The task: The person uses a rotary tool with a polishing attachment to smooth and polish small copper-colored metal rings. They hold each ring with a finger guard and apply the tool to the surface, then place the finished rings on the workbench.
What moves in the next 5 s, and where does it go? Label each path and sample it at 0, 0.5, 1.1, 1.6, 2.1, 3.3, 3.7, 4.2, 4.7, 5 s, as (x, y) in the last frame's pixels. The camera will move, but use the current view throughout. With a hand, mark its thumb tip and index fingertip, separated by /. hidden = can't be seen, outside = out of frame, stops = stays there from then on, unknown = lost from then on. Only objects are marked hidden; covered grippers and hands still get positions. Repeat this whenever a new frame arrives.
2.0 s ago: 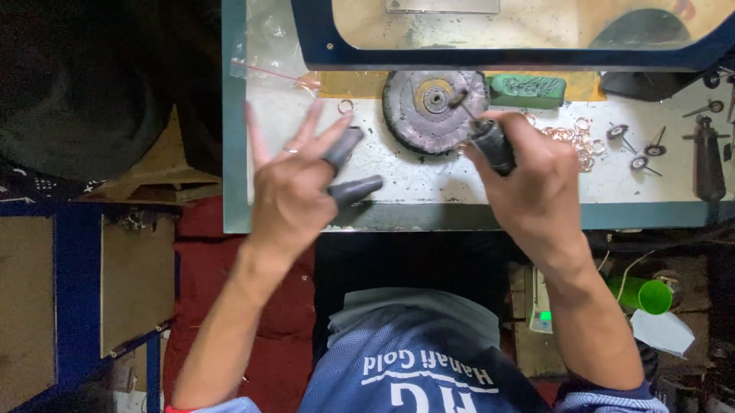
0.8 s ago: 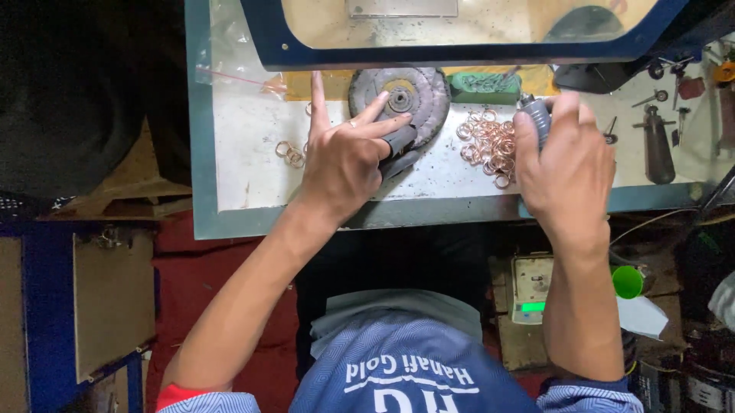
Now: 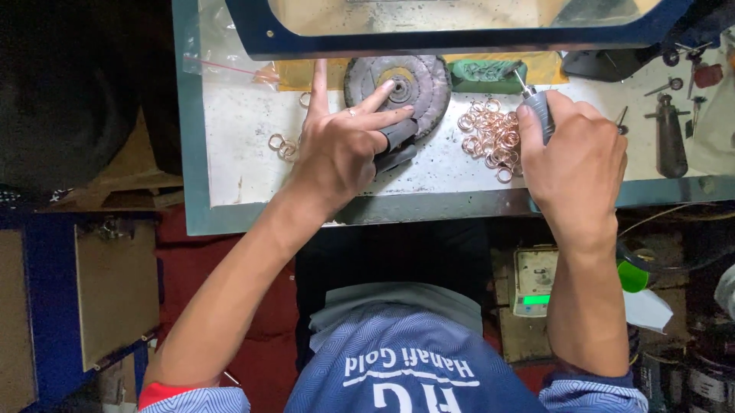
rotary polishing tool: (540, 114) (452, 169) (449, 163) (448, 162) (449, 161) (450, 162) (450, 162) (449, 162) (473, 166) (518, 144)
left hand: (356, 141)/(375, 185) (354, 136)/(376, 168) (358, 134)/(372, 167) (360, 135)/(372, 168) (360, 134)/(369, 170) (358, 134)/(369, 169) (357, 135)/(367, 170) (355, 136)/(367, 170) (356, 132)/(368, 171) (367, 133)/(367, 176)
right hand: (522, 110)/(539, 118) (439, 175)/(447, 149) (434, 170)/(441, 145) (434, 172)/(439, 145) (437, 170)/(436, 139) (435, 171)/(432, 137) (435, 169)/(434, 136) (433, 171)/(433, 136) (457, 178)/(462, 137) (496, 152)/(515, 109)

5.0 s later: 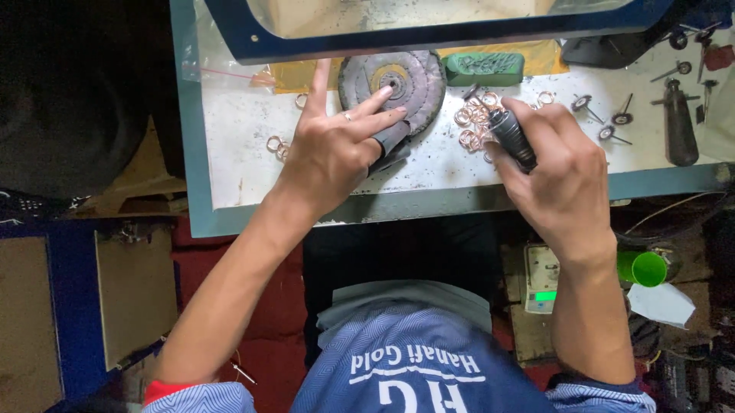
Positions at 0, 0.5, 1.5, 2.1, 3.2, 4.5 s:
rotary polishing tool: (511, 137) (478, 137) (415, 111) (457, 129) (528, 107) (442, 154)
left hand: (359, 131)/(360, 174) (285, 154)/(281, 191) (376, 147)/(371, 151) (357, 145)/(373, 178) (349, 139)/(365, 166) (343, 134)/(355, 167)
right hand: (489, 146)/(506, 101) (467, 148)/(477, 105) (396, 121)/(407, 120) (432, 132)/(459, 108) (508, 104)/(530, 79) (427, 164)/(435, 135)

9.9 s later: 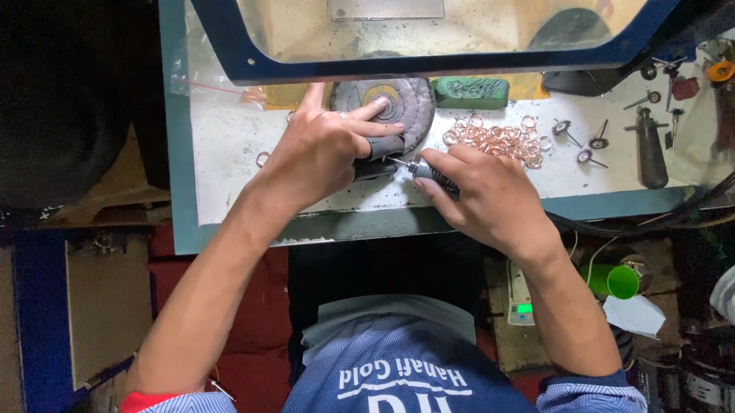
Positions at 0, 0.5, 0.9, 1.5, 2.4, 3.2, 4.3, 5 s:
rotary polishing tool: (433, 174) (433, 176) (458, 190) (464, 190) (484, 182) (443, 157) (414, 148) (527, 132)
small copper ring: hidden hidden hidden hidden hidden (417, 153) (387, 160) (388, 155)
left hand: (336, 145)/(352, 184) (336, 144)/(355, 185) (334, 155)/(346, 191) (268, 180)/(275, 207) (328, 228)/(322, 227) (366, 185)/(360, 163) (385, 159)/(385, 160) (362, 164)/(377, 162)
right hand: (421, 184)/(422, 153) (419, 185)/(422, 154) (442, 196)/(449, 164) (449, 195)/(452, 163) (459, 187)/(470, 147) (424, 160)/(426, 140) (398, 161)/(411, 126) (516, 131)/(531, 116)

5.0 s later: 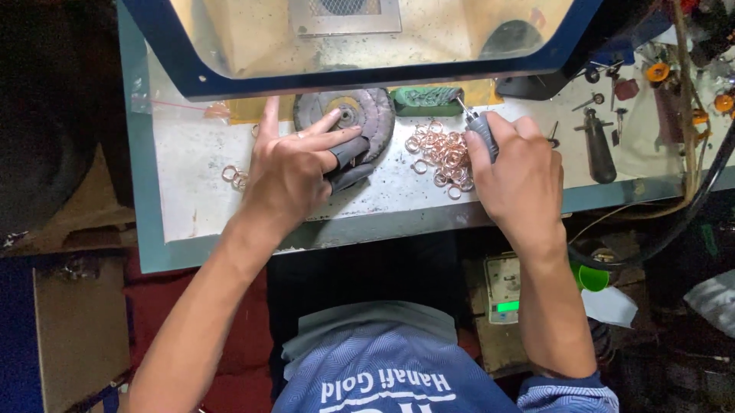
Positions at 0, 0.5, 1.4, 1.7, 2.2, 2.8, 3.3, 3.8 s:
rotary polishing tool: (482, 134) (478, 137) (396, 179) stops
left hand: (329, 172)/(343, 170) (325, 171)/(342, 170) (309, 155)/(335, 184) (318, 153)/(339, 179) (309, 152)/(320, 188) (304, 155)/(318, 193) (330, 155)/(348, 170) (298, 157)/(317, 194)
right hand: (471, 133)/(486, 119) (470, 134)/(481, 117) (385, 190)/(395, 162) (383, 188)/(395, 162) (384, 188)/(389, 159) stops

